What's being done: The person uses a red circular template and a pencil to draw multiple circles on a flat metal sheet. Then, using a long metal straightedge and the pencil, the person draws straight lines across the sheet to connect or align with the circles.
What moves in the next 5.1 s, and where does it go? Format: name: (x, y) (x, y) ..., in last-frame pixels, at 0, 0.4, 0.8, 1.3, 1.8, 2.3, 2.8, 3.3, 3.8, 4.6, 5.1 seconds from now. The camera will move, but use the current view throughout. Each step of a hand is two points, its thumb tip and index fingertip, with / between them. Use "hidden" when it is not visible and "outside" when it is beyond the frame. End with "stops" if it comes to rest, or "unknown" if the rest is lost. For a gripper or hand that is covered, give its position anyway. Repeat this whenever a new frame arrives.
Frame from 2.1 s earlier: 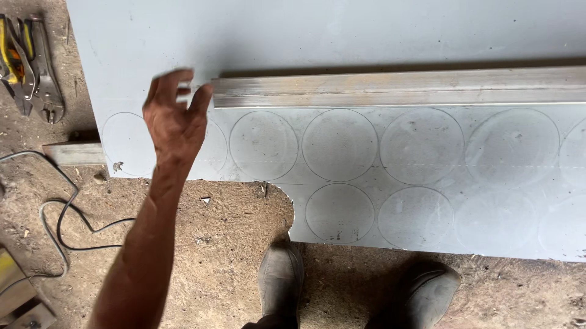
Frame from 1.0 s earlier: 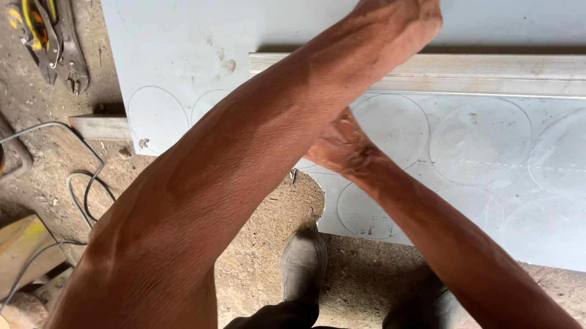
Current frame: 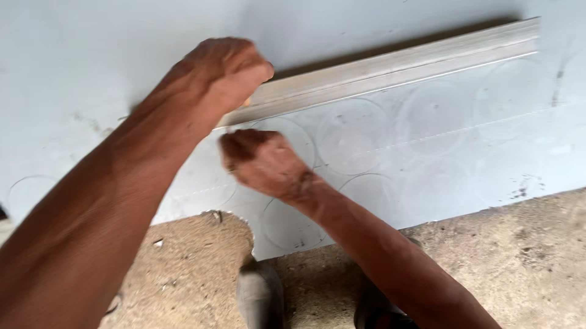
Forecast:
long metal straightedge: (337, 84) (335, 84) (351, 81) (340, 83) (344, 80) (345, 80) (340, 84) (346, 79) (324, 82) (242, 37) (120, 94)
yellow pencil: (229, 146) (347, 128) (449, 98) (526, 77) (266, 145) (273, 143) (280, 142) (500, 75) outside outside outside
left hand: (274, 78)/(255, 84) (262, 94)/(275, 80) (222, 81)/(289, 93) (228, 79)/(297, 86) (288, 89)/(256, 82) (297, 95)/(259, 88) (237, 71)/(302, 90) (236, 75)/(306, 91) (239, 97)/(306, 82) (187, 81)/(180, 25) (122, 123)/(103, 81)
right hand: (239, 148)/(244, 149) (336, 122)/(332, 111) (445, 89)/(436, 91) (518, 70)/(501, 66) (270, 147)/(265, 142) (153, 181)/(158, 175) (280, 143)/(279, 136) (498, 66)/(480, 72) outside (537, 263)/(552, 211) (392, 70)/outside

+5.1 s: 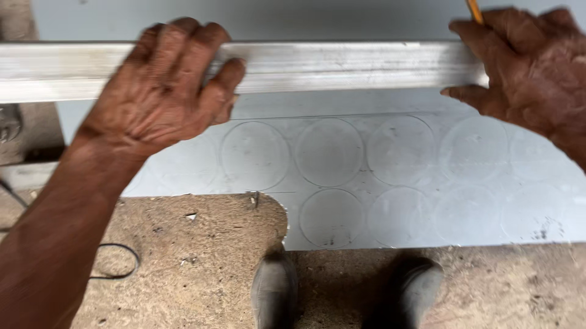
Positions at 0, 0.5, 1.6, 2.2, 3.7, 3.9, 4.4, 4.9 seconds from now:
long metal straightedge: (224, 69) (189, 96) (193, 102) (188, 107) (222, 96) stops
yellow pencil: (476, 15) (343, 55) (352, 69) (370, 68) hidden hidden hidden (380, 53)
left hand: (227, 91)/(232, 52) (163, 109)/(169, 89) (50, 120)/(26, 111) (42, 122)/(19, 114) (51, 113)/(35, 108) (54, 111)/(24, 107) (110, 118)/(106, 81) (74, 114)/(82, 89)
right hand: (455, 97)/(467, 30) (341, 117)/(342, 70) (347, 120)/(349, 79) (363, 126)/(361, 78) (364, 116)/(367, 90) (365, 115)/(366, 91) (369, 111)/(367, 88) (363, 110)/(361, 85)

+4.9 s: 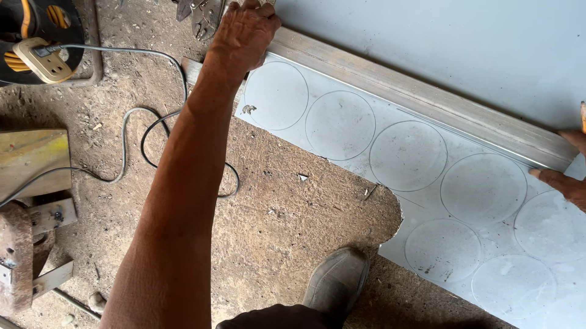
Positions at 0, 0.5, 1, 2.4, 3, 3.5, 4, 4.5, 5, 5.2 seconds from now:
long metal straightedge: (388, 86) (388, 86) (380, 83) (383, 83) (387, 77) (389, 80) (376, 85) (371, 85) (377, 86) (387, 87)
yellow pencil: (583, 119) (584, 119) outside hidden (320, 77) (277, 59) (350, 93) (441, 134) (413, 119) (380, 105)
left hand: (254, 42)/(273, 24) (254, 42)/(271, 23) (340, 58)/(322, 16) (371, 62)/(363, 42) (385, 61)/(377, 48) (385, 57)/(377, 43) (367, 67)/(359, 28) (360, 68)/(355, 25) (371, 55)/(358, 22) (376, 58)/(365, 40)
right hand: (519, 165)/(530, 140) (518, 165)/(531, 143) outside (352, 102)/(352, 104) (332, 93)/(330, 84) (290, 73)/(284, 65) (356, 119)/(353, 121) (443, 151)/(448, 159) (421, 134)/(427, 154) (397, 112)/(394, 110)

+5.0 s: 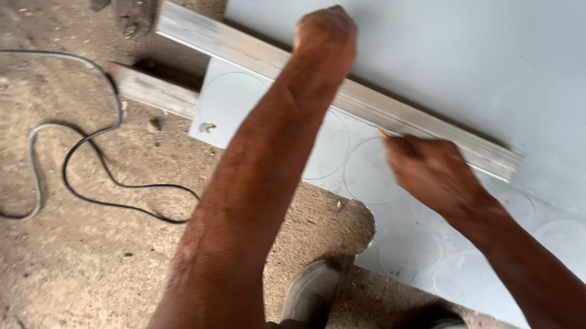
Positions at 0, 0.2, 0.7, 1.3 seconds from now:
long metal straightedge: (342, 94) (354, 98) (357, 98) (331, 88)
yellow pencil: (384, 136) (350, 121) (221, 66) (554, 240)
left hand: (335, 62)/(320, 24) (342, 68)/(329, 47) (340, 70)/(329, 57) (322, 91)/(310, 44)
right hand: (391, 152)/(397, 171) (367, 129)/(364, 126) (237, 91)/(220, 68) (545, 265)/(565, 280)

